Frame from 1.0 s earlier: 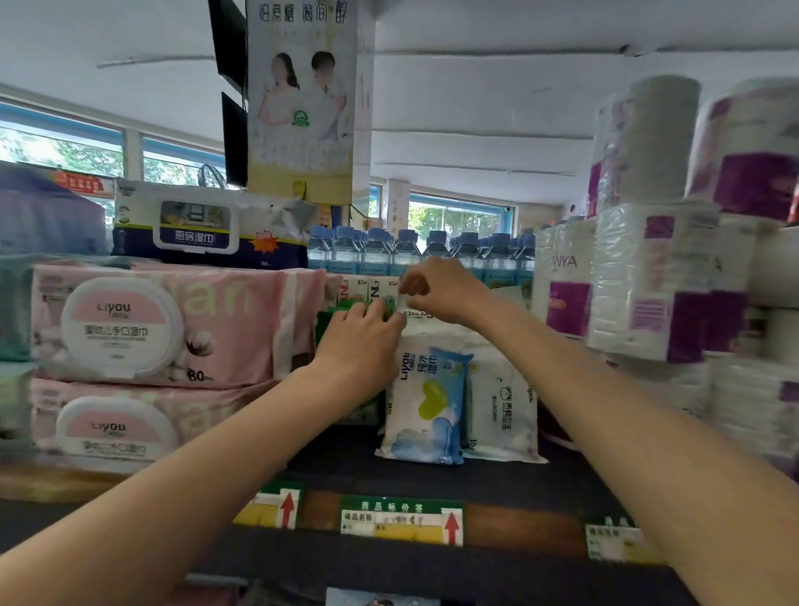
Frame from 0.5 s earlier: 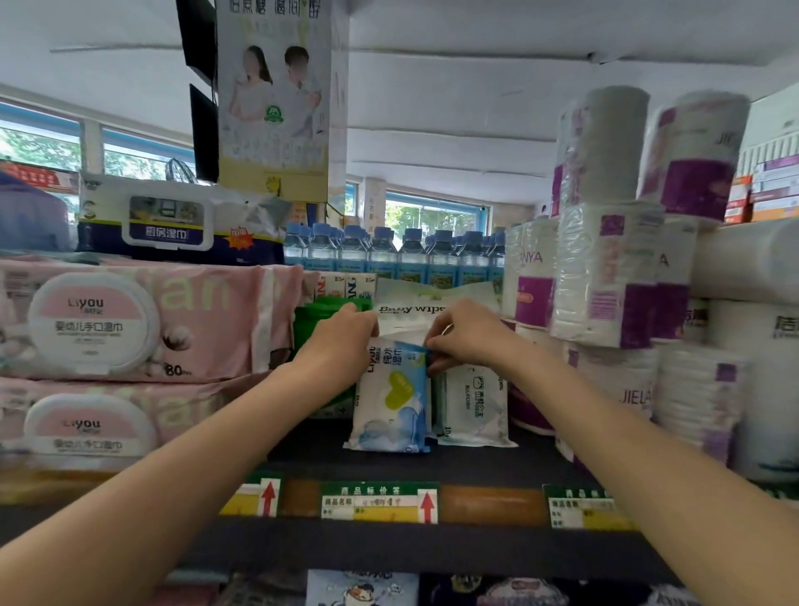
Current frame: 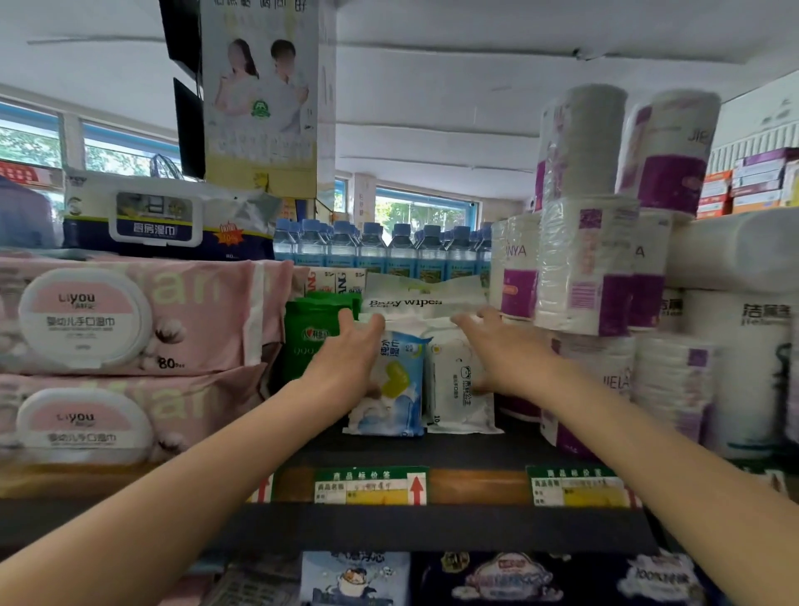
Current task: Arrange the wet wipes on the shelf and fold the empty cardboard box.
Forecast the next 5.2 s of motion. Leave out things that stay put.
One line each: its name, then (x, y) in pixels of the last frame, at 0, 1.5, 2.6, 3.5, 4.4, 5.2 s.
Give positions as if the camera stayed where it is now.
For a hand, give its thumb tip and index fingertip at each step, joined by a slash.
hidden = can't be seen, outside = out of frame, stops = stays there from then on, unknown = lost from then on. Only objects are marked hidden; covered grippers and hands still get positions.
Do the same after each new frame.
small blue wet wipes pack: (390, 385) (308, 407) hidden hidden hidden hidden
left hand: (379, 389)/(379, 326) (426, 548)/(443, 497) unknown
right hand: (474, 383)/(449, 316) (439, 556)/(470, 552) unknown

